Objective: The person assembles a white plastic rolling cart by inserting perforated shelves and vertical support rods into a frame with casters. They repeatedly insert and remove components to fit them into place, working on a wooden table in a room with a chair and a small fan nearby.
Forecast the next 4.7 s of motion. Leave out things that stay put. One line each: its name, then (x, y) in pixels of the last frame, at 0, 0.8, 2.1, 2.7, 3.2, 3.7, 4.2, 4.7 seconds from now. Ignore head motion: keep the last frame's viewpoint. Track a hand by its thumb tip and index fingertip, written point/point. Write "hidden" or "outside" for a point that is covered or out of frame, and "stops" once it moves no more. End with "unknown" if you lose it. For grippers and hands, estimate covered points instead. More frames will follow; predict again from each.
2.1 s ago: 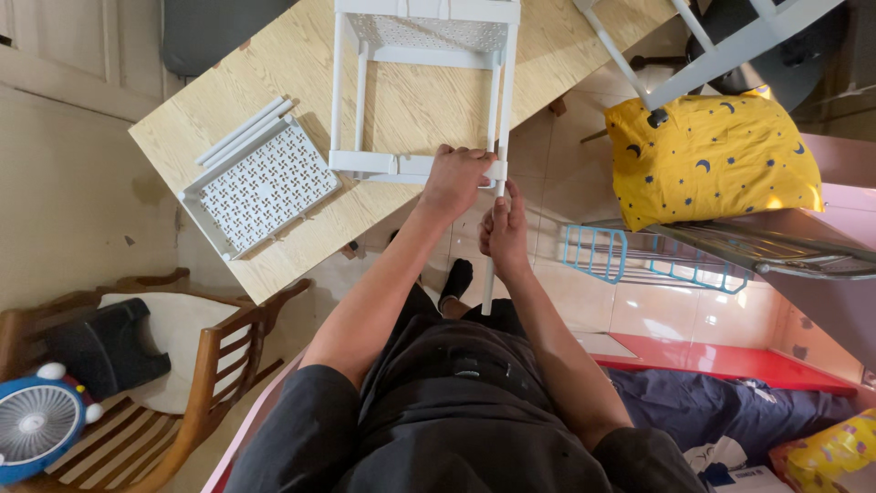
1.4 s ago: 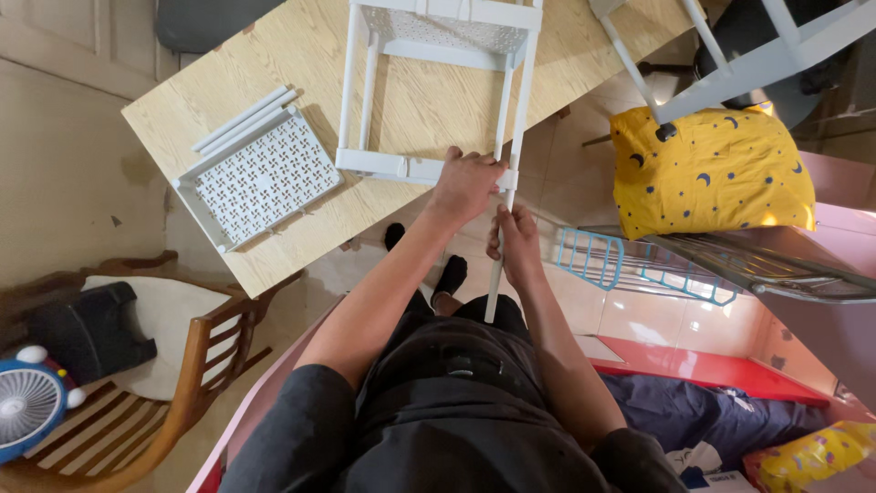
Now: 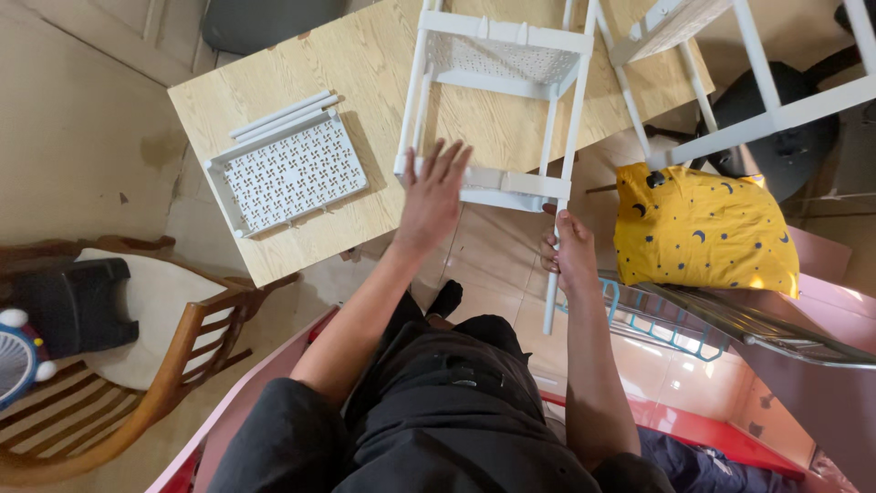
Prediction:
white plastic cart frame with shelves: (501, 62) (471, 43) (480, 35) stops
white support rod: (554, 271) (585, 225) (613, 212) stops
white support rod: (287, 119) (287, 119) (287, 119) (287, 119) (273, 166) (233, 162) (360, 183) (469, 222)
left hand: (449, 183)/(467, 144) (429, 182)/(438, 157) (332, 238)/(327, 211) (208, 197)/(204, 178) (204, 184)/(205, 176) (162, 189)/(166, 185) (316, 238)/(316, 231) (391, 173)/(399, 158)
right hand: (563, 209)/(544, 208) (576, 168)/(569, 184) (385, 223)/(372, 210) (301, 152)/(292, 135) (306, 134)/(303, 126) (252, 141)/(253, 125) (350, 150)/(344, 152) (449, 213)/(450, 207)

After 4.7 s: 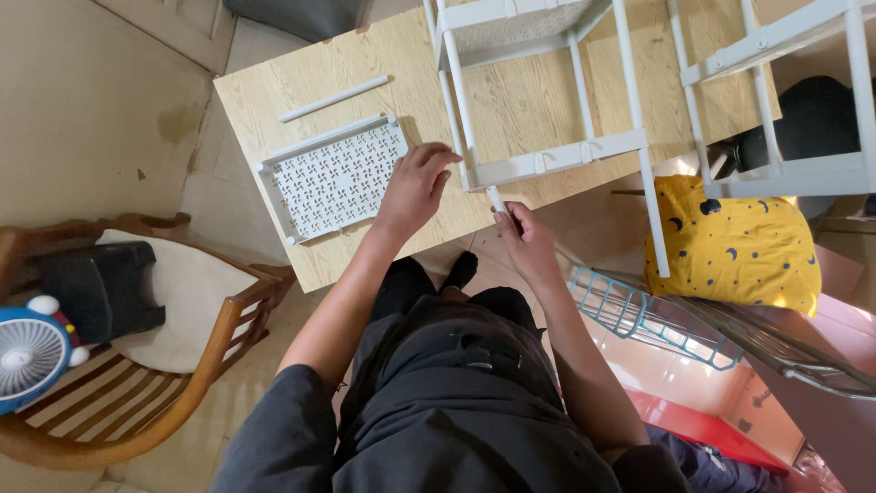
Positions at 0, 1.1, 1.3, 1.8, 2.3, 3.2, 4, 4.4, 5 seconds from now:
white plastic cart frame with shelves: (527, 27) (527, 27) (527, 27) (527, 27) (527, 27) (527, 27) (527, 27) (547, 70) (547, 61)
white support rod: (511, 225) (478, 237) (468, 229) (458, 228) (459, 225) (511, 238) (516, 247) (508, 246) (514, 268)
white support rod: (335, 99) (335, 99) (340, 68) (341, 103) (371, 191) (374, 204) (383, 201) stops
left hand: (448, 173)/(457, 160) (336, 96)/(329, 60) (314, 94)/(312, 67) (310, 118)/(313, 106) (340, 207)/(344, 193) (420, 203)/(424, 175) (496, 192)/(505, 187) stops
right hand: (497, 216)/(496, 209) (461, 225)/(463, 216) (451, 220)/(453, 212) (440, 217)/(443, 209) (439, 218)/(442, 213) (498, 234)/(501, 224) (508, 233)/(513, 225) (500, 232)/(502, 226) (516, 214)/(495, 227)

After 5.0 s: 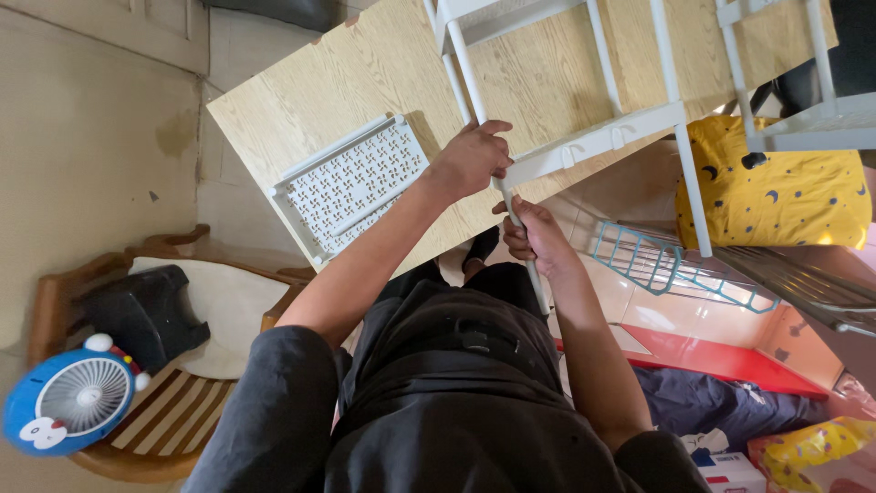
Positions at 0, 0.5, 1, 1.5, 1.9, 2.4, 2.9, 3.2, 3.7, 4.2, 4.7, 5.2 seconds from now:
white plastic cart frame with shelves: (537, 19) (536, 3) outside outside outside outside (500, 5) (496, 7) (465, 14) stops
white support rod: (694, 189) (694, 189) (694, 189) (669, 167) (595, 201) (591, 193) (587, 193) (584, 196) (541, 231) stops
white support rod: (524, 249) (527, 227) (553, 222) (618, 226) (653, 209) (666, 193) (664, 184) (665, 178) (631, 246) stops
white support rod: (379, 205) (379, 205) (379, 205) (379, 205) (379, 205) (379, 205) (379, 205) (379, 205) (379, 205) (379, 205) (367, 216) (363, 219)
left hand: (496, 169)/(504, 169) (484, 193)/(474, 143) (501, 191)/(494, 150) (509, 184)/(513, 149) (533, 163)/(540, 123) (544, 167)/(550, 125) (530, 169)/(532, 123) (521, 182)/(522, 135) (433, 226)/(429, 194) (311, 246)/(316, 237) (321, 248)/(327, 229) (327, 238)/(325, 224)
right hand: (520, 194)/(500, 209) (508, 197)/(513, 187) (528, 188)/(530, 177) (588, 172)/(575, 163) (633, 140)/(609, 141) (643, 128)/(624, 127) (637, 151)/(647, 115) (640, 159)/(663, 115) (491, 234)/(471, 223) (383, 214)/(373, 206) (374, 216)/(367, 209) (360, 230)/(356, 215)

